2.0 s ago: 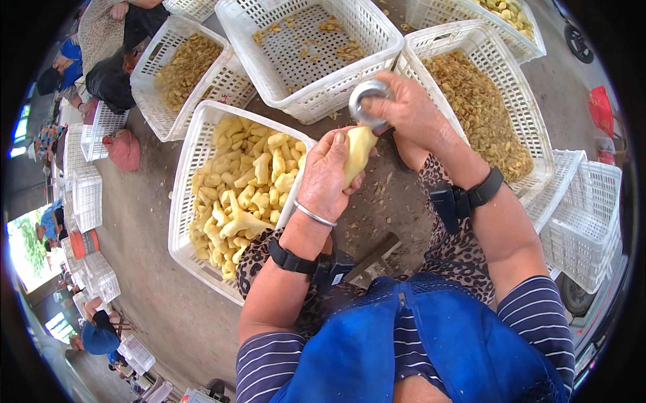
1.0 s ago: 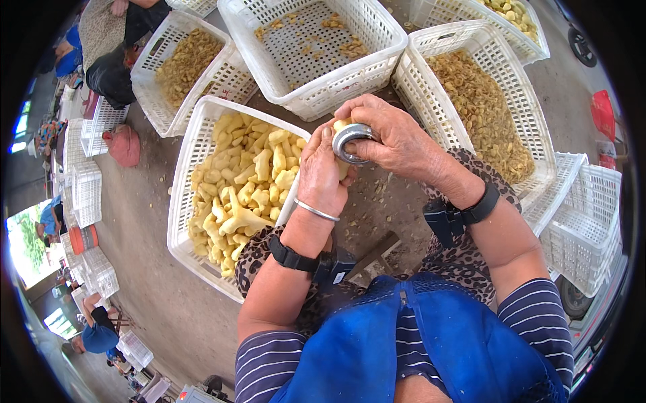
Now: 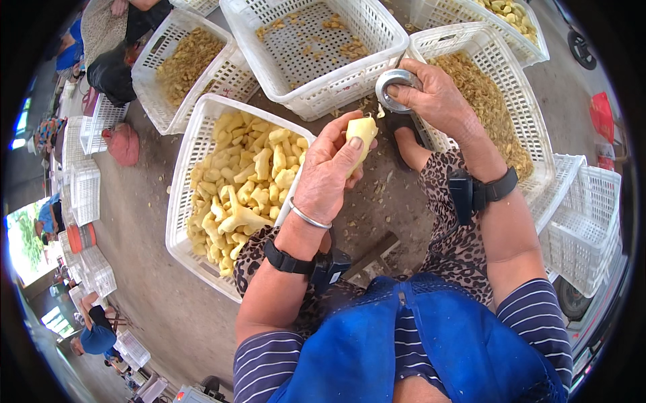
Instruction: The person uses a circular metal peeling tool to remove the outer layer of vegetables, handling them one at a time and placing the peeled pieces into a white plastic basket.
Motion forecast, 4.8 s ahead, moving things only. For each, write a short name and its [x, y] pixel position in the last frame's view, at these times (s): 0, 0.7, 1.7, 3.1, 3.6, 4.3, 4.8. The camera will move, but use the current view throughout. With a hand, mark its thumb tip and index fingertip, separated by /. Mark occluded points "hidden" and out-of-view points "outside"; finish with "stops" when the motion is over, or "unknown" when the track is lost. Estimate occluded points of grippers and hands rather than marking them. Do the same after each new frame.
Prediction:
round metal peeler: [398, 91] [395, 94] [398, 94] [376, 70] [363, 79] [333, 132] [339, 132]
left hand: [358, 134]/[361, 117] [363, 148]/[344, 106] [365, 151]/[345, 109] [254, 156]/[245, 137] [292, 129]/[300, 119] [310, 135]/[316, 112] [329, 163]/[307, 108]
right hand: [388, 85]/[385, 76] [388, 87]/[381, 82] [393, 84]/[387, 73] [378, 60]/[364, 58] [360, 71]/[352, 68] [340, 130]/[335, 121] [338, 130]/[335, 102]

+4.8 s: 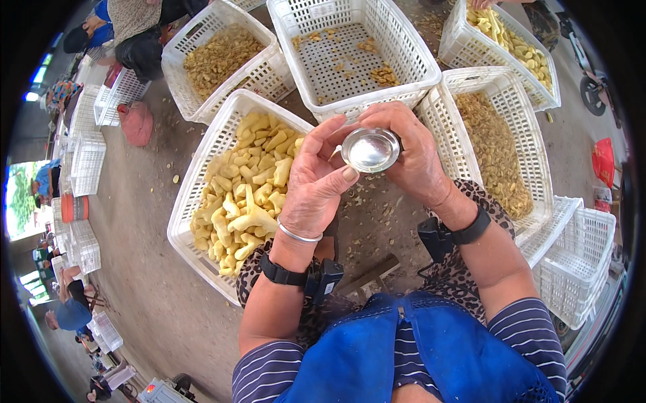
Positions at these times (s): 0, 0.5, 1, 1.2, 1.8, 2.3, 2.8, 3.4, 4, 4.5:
round metal peeler: [369, 150] [370, 149] [368, 146] [366, 145] [368, 159] [360, 154] [372, 151] [376, 157] [387, 150] [374, 134]
left hand: [358, 177]/[342, 122] [360, 180]/[342, 121] [363, 180]/[341, 124] [367, 178]/[340, 125] [373, 181]/[356, 142] [353, 163]/[347, 145] [369, 159]/[359, 137] [375, 166]/[363, 141] [368, 145]/[375, 138] [377, 147]/[371, 133]
right hand: [367, 148]/[370, 122] [369, 145]/[376, 115] [371, 143]/[379, 116] [380, 132]/[381, 115] [380, 136]/[382, 139] [383, 133]/[376, 140] [385, 136]/[376, 125] [386, 138]/[376, 128] [397, 145]/[392, 134] [385, 139]/[384, 134]

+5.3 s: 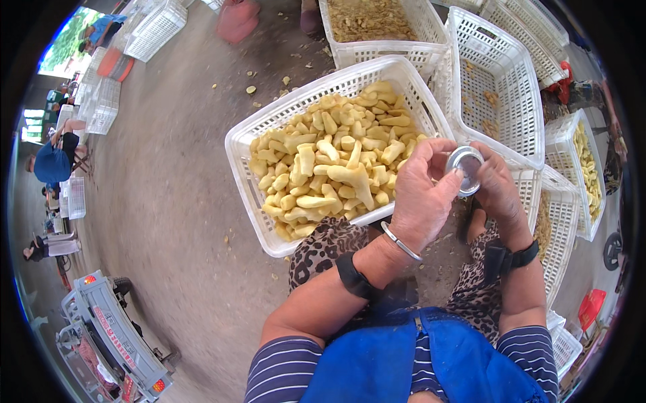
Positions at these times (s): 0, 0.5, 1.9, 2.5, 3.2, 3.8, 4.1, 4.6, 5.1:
round metal peeler: [465, 171] [250, 164] [238, 209] [247, 201] [252, 201] [254, 198] [252, 198] [311, 158] [348, 138]
left hand: [464, 175]/[459, 149] [247, 177]/[238, 166] [233, 223]/[228, 216] [242, 217]/[235, 209] [247, 215]/[239, 208] [249, 212]/[242, 206] [248, 212]/[241, 205] [303, 161]/[291, 144] [338, 135]/[334, 113]
right hand: [475, 159]/[466, 156] [384, 116]/[387, 115] [367, 124]/[377, 119] [332, 119]/[327, 116] [326, 133]/[329, 133] [325, 131]/[322, 126] [329, 129]/[326, 118] [330, 132]/[331, 120] [360, 113]/[360, 127]

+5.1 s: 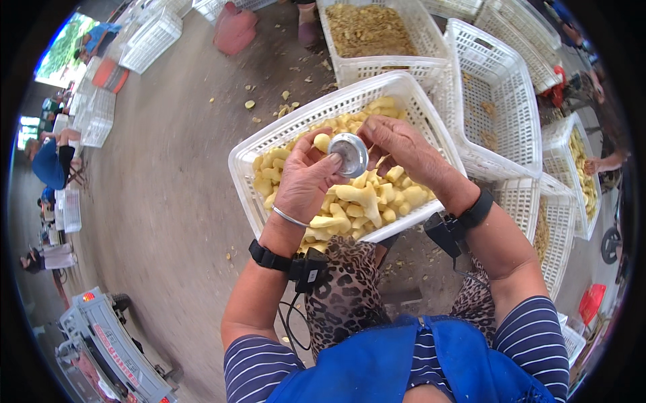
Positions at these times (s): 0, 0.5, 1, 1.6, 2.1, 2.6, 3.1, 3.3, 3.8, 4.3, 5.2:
round metal peeler: [347, 155] [433, 145] [465, 172] [469, 191] [479, 188] [472, 191] [469, 203] [484, 192] [490, 197] [483, 202] [465, 204]
bent knobby ginger piece: [324, 143] [404, 145] [450, 193] [439, 194] [443, 198] [442, 202] [441, 203] [447, 204] [443, 197] [443, 201] [438, 209]
left hand: [338, 153]/[333, 130] [403, 143]/[413, 132] [459, 168]/[459, 165] [445, 164]/[450, 173] [450, 169]/[453, 175] [452, 173]/[453, 178] [452, 172]/[454, 176] [454, 175]/[455, 178] [448, 172]/[453, 172] [446, 174]/[453, 175] [449, 177]/[451, 177]
right hand: [360, 131]/[359, 144] [453, 126]/[439, 129] [489, 156]/[471, 158] [470, 185]/[465, 177] [477, 181]/[472, 177] [473, 184]/[471, 182] [471, 193]/[472, 190] [481, 185]/[481, 183] [496, 188]/[488, 178] [492, 191]/[484, 186] [465, 195]/[471, 199]

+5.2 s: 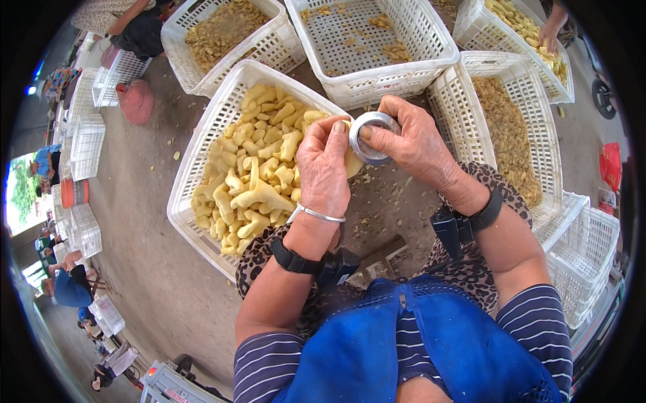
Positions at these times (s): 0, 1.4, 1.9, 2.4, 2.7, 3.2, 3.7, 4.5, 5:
round metal peeler: [374, 138] [392, 152] [408, 122] [403, 119] [390, 135] [394, 119] [388, 121] [407, 156] [409, 164]
bent knobby ginger piece: [351, 158] [351, 162] [345, 160] [347, 155] [346, 160] [315, 149] hidden hidden hidden
left hand: [343, 122]/[350, 119] [354, 140]/[357, 129] [325, 129]/[358, 131] [334, 130]/[353, 134] [331, 130]/[352, 132] [291, 122]/[310, 118] [220, 199]/[217, 196] [261, 140]/[262, 128] [262, 152]/[264, 134]
right hand: [366, 130]/[382, 128] [388, 153]/[396, 138] [394, 138]/[399, 125] [386, 138]/[392, 125] [375, 144]/[383, 137] [382, 127]/[383, 118] [378, 125]/[377, 118] [394, 167]/[399, 161] [398, 174]/[401, 169]

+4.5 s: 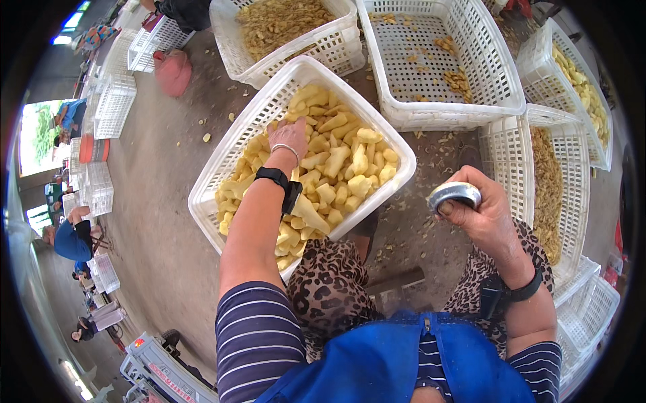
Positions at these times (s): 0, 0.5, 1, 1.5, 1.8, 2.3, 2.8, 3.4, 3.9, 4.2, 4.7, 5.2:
round metal peeler: [454, 197] [455, 206] [454, 208] [451, 208] [453, 205] [450, 204] [441, 198] [423, 166] [449, 154] [457, 156] [446, 158] [462, 144]
plump oval ginger piece: hidden hidden hidden hidden hidden [313, 146] [317, 143] [372, 168] [401, 156] [407, 163] [409, 180] [414, 185]
left hand: [300, 137]/[302, 125] [297, 149]/[303, 131] [296, 147]/[302, 130] [294, 150]/[299, 138] [296, 149]/[301, 137] [298, 150]/[294, 139] [314, 146]/[316, 129] [373, 179]/[380, 143] [406, 163]/[416, 137] [420, 179]/[417, 141] [425, 204]/[420, 180] [428, 213]/[427, 181]
right hand: [440, 205]/[446, 200] [442, 214]/[445, 208] [441, 217]/[446, 211] [438, 216]/[444, 210] [438, 213]/[446, 210] [435, 213]/[444, 209] [428, 208]/[435, 203] [412, 177]/[411, 160] [444, 153]/[434, 133] [451, 154]/[442, 137] [434, 161]/[433, 146] [452, 141]/[447, 132]

